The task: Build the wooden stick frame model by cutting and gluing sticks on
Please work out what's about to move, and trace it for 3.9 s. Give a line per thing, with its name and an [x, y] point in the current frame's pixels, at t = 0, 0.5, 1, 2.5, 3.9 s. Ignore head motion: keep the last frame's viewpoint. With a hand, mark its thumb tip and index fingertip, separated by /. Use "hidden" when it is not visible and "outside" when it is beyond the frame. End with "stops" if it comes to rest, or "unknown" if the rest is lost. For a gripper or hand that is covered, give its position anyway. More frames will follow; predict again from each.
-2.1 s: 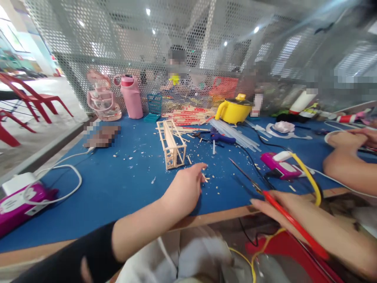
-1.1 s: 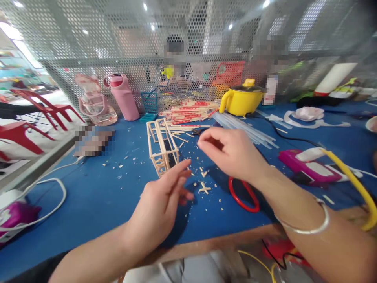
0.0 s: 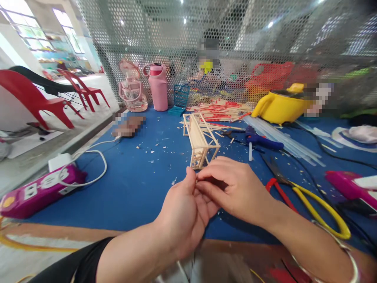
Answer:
short wooden stick piece: [196, 181] [198, 187] [198, 152] [200, 150] [200, 150]
left hand: [192, 167]/[213, 170] [188, 162]/[226, 188] [190, 156]/[185, 130] [199, 149]/[191, 132] [201, 151]/[189, 132]
right hand: [200, 182]/[197, 183] [204, 188]/[201, 191] [202, 152]/[201, 156] [210, 155]/[207, 135] [206, 154]/[203, 137]

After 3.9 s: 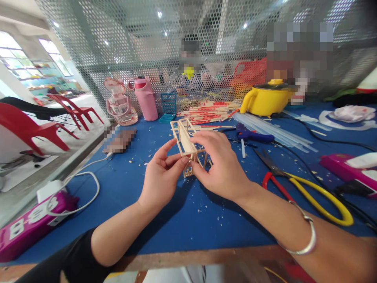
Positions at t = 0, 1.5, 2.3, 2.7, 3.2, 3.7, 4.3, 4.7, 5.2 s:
right hand: [197, 159]/[189, 142] [204, 164]/[191, 147] [213, 148]/[207, 129] [254, 164]/[246, 165] [231, 180]/[227, 179] [219, 162]/[219, 169] [204, 158]/[194, 148] [191, 158]/[187, 154] [196, 180]/[192, 184]

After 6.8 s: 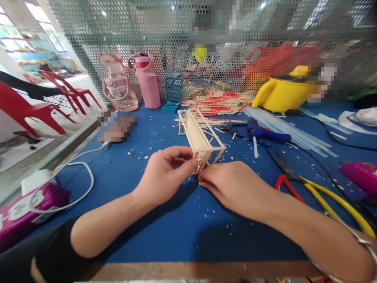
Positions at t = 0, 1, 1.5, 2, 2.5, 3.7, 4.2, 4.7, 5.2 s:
short wooden stick piece: hidden [196, 156] [196, 155] [196, 155] [196, 156] [194, 156] [194, 157] [191, 157] [190, 163]
left hand: [198, 160]/[199, 156] [199, 157]/[201, 160] [198, 157]/[200, 157] [197, 158]/[198, 158] [199, 161]/[198, 156] [200, 158]/[199, 156] [200, 161]/[199, 157] [197, 160]/[197, 155] [183, 167]/[189, 164]
right hand: [204, 181]/[205, 187] [204, 159]/[201, 160] [214, 160]/[208, 134] [208, 152]/[203, 138] [207, 153]/[201, 139] [213, 162]/[198, 141] [205, 162]/[200, 158] [201, 163]/[193, 158] [199, 171]/[184, 165]

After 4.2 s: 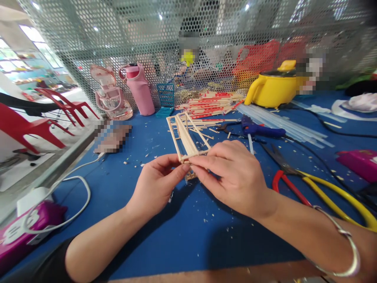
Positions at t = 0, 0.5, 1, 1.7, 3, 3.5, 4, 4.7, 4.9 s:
blue hot glue gun: [257, 129] [257, 129] [257, 129] [254, 129] [253, 164] [263, 158] [258, 160] [249, 164] [249, 162]
short wooden stick piece: [187, 161] [184, 161] [182, 168] hidden hidden hidden hidden hidden hidden
left hand: [193, 164]/[192, 161] [191, 164]/[191, 158] [176, 173]/[182, 169] [164, 165]/[164, 159] [188, 175]/[189, 176] stops
right hand: [197, 166]/[192, 162] [194, 166]/[185, 162] [191, 175]/[177, 171] [256, 126]/[254, 120] [250, 184]/[234, 162] [271, 183]/[263, 170] unknown

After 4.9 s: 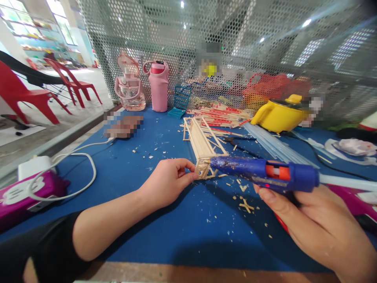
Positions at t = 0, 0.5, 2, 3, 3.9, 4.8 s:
blue hot glue gun: [267, 172] [309, 175] [276, 149] stops
short wooden stick piece: hidden hidden [208, 191] [201, 161] hidden hidden
left hand: [199, 174]/[196, 178] [194, 172]/[192, 172] [210, 190]/[203, 149] [198, 164]/[200, 162] [199, 165]/[188, 146] [204, 170]/[187, 134]
right hand: [260, 187]/[252, 186] [285, 180]/[279, 159] [212, 195]/[211, 205] [208, 162]/[207, 165] [232, 158]/[233, 146] [213, 173]/[215, 140]

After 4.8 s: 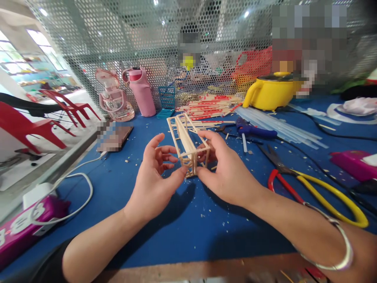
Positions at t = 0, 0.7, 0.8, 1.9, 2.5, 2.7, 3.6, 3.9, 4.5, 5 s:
wooden stick frame model: [188, 144] [190, 146] [189, 146] [191, 141] [185, 135] [183, 132] [190, 130] [189, 135] [187, 139] [187, 138]
left hand: [187, 167]/[166, 135] [156, 145]/[156, 149] [154, 141]/[156, 144] [153, 140]/[159, 140] [149, 133]/[155, 132] [148, 130]/[161, 145] [178, 158]/[177, 153] [183, 164]/[182, 158] [184, 165]/[186, 160] [183, 165]/[185, 160]
right hand: [199, 167]/[195, 135] [215, 153]/[207, 131] [213, 157]/[203, 137] [176, 125]/[177, 135] [176, 117]/[175, 126] [173, 112]/[171, 120] [213, 142]/[194, 115] [198, 162]/[193, 150] [200, 170]/[189, 159] [199, 171]/[189, 161]

